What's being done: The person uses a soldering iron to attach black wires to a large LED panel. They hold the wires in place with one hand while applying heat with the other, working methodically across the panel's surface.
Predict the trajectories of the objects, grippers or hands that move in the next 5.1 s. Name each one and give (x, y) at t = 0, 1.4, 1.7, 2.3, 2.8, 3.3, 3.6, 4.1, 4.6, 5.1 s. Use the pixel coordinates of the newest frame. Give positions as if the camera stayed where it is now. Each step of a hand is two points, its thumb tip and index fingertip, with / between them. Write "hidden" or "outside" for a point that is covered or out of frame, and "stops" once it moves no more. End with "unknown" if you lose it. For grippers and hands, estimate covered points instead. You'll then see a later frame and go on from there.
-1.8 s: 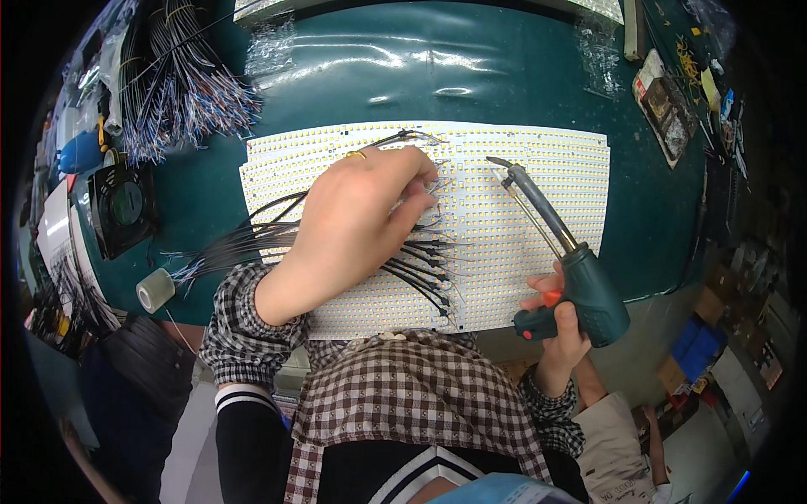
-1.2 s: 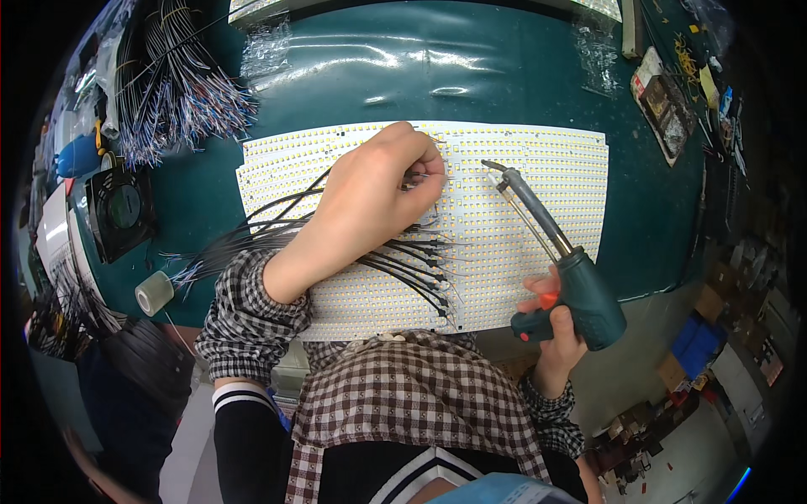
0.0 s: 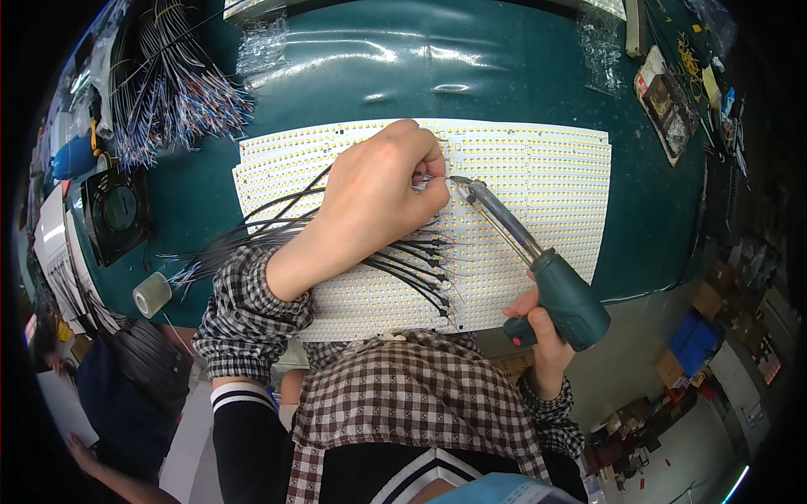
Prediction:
green soldering gun: (555, 275) (589, 277) (591, 282) (610, 253) (616, 272) (615, 268) (616, 263) (597, 282) (597, 290) (589, 293)
black wire: (296, 219) (242, 250) (251, 246) hidden hidden hidden hidden (239, 263) (253, 266) (269, 254)
left hand: (435, 181)/(429, 171) (396, 217)/(405, 204) (410, 205)/(412, 196) (407, 222)/(401, 210) (408, 229)/(404, 220) (385, 202)/(391, 184) (386, 216)/(389, 202) (378, 224)/(381, 213) (386, 228)/(396, 217) (409, 216)/(403, 208)
right hand: (521, 305)/(523, 301) (573, 314)/(568, 266) (576, 319)/(571, 273) (607, 282)/(581, 273) (605, 302)/(578, 291) (598, 306)/(590, 264) (600, 285)/(586, 247) (589, 321)/(575, 274) (587, 329)/(572, 282) (575, 334)/(564, 286)

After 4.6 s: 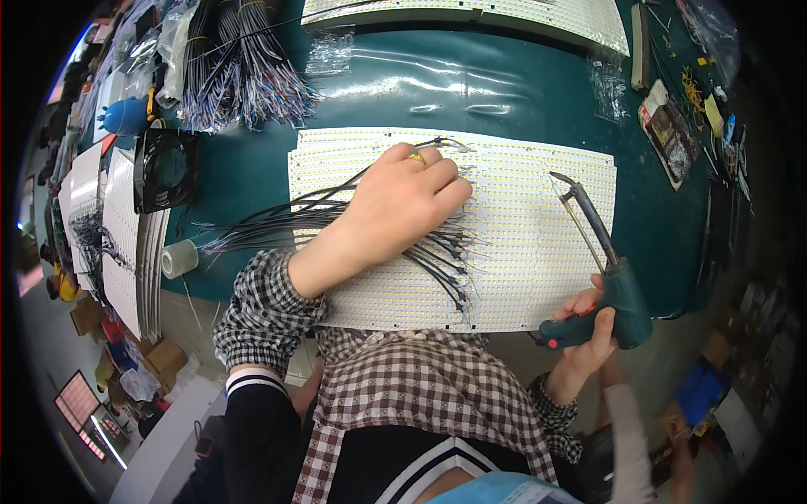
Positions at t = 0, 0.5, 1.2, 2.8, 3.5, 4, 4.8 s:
green soldering gun: (619, 277) (612, 280) (582, 290) (569, 287) (587, 292) (587, 294) (580, 296)
black wire: (325, 205) (342, 198) (354, 188) hidden (356, 190) stops
left hand: (443, 201)/(452, 192) (462, 196)/(459, 187) (462, 201)/(464, 193) unknown
right hand: (611, 311)/(596, 273) (601, 314)/(590, 277) (567, 321)/(561, 287) (548, 319)/(538, 310) (573, 323)/(566, 288) (574, 326)/(568, 290) (566, 329)/(563, 291)

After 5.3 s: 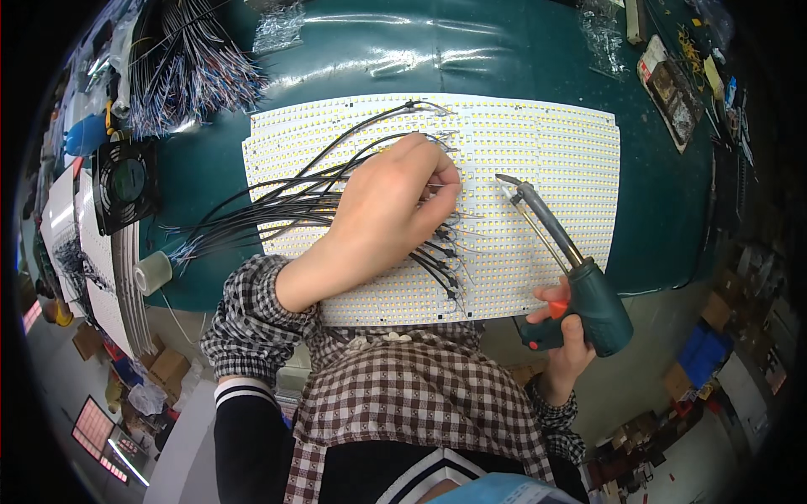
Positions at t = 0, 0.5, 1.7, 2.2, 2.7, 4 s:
green soldering gun: (586, 278) (586, 281) (569, 288) (560, 283) (556, 281) (604, 279)
right hand: (572, 317)/(567, 272) (571, 318)/(567, 273) (550, 328)/(547, 283) (531, 318)/(531, 308) (530, 317)/(528, 307) (587, 306)/(582, 273)

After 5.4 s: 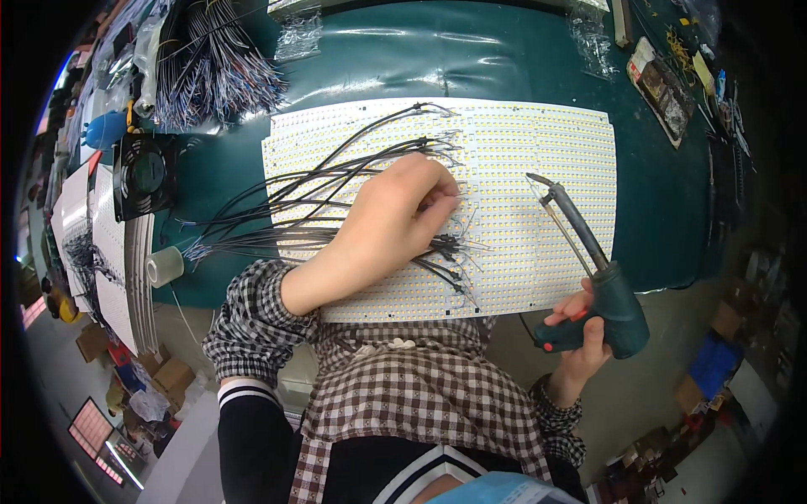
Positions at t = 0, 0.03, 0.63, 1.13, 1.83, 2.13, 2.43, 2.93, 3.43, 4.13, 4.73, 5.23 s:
green soldering gun: (608, 282) (608, 282) (584, 293) (569, 291) (564, 292) (575, 292) (576, 293) (570, 291) (567, 290) (575, 291) (587, 293) (608, 295)
black wire: (325, 218) (326, 217) (337, 202) (337, 203) (338, 203) (338, 203) (339, 203) (338, 202) (338, 201) (339, 200) (337, 200) (339, 189)
right hand: (596, 321)/(588, 276) (596, 322)/(588, 276) (570, 332)/(562, 288) (546, 330)/(540, 312) (545, 331)/(539, 307) (554, 332)/(550, 292) (557, 331)/(553, 291) (548, 328)/(550, 290) (545, 327)/(549, 290) (556, 328)/(554, 289) (571, 332)/(567, 289) (593, 335)/(586, 287)

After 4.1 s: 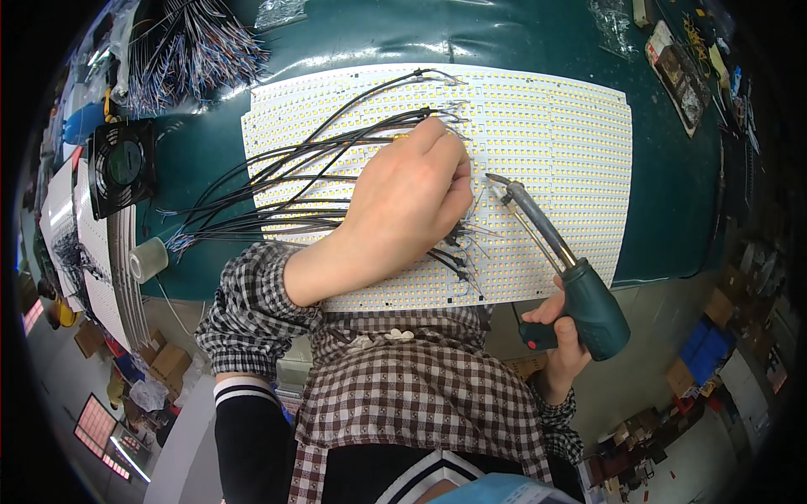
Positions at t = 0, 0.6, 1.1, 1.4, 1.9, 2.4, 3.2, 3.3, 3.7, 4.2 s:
green soldering gun: (581, 278) (594, 282) (616, 285) (619, 292) (611, 290) (599, 292) (582, 297) (578, 297) (571, 295) (571, 295)
left hand: (460, 178)/(456, 168) (460, 181)/(455, 170) (447, 249)/(443, 235) (440, 203)/(440, 191) (456, 194)/(453, 186) (462, 194)/(456, 184) (451, 197)/(452, 191) stops
right hand: (561, 318)/(558, 274) (576, 324)/(573, 275) (599, 328)/(592, 274) (602, 335)/(598, 281) (596, 336)/(590, 283) (584, 336)/(578, 282) (563, 340)/(555, 293) (558, 340)/(552, 295) (546, 335)/(546, 295) (546, 334)/(540, 309)

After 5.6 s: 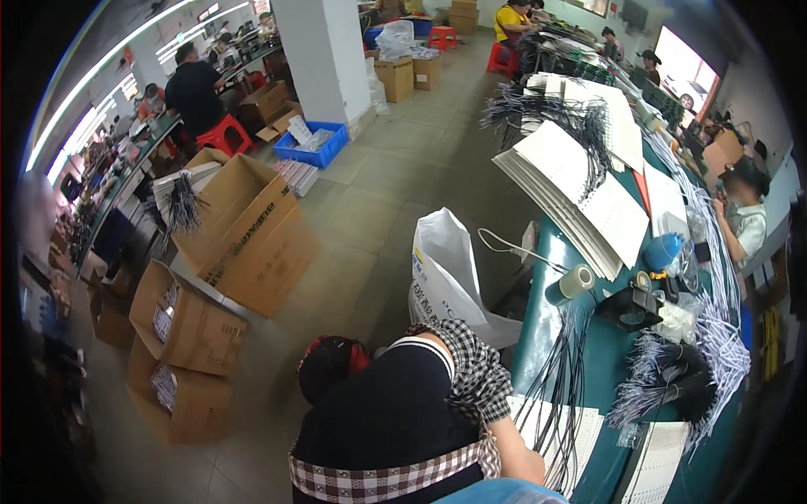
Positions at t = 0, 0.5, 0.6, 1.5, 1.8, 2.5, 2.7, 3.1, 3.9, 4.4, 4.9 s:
left hand: (519, 498)/(535, 490) (510, 489)/(522, 484) (512, 491)/(525, 485) (506, 495)/(518, 493) (513, 498)/(522, 498) outside stops
right hand: (576, 499)/(574, 479) (578, 484)/(575, 465) (578, 486)/(575, 468) outside outside outside outside outside outside outside outside

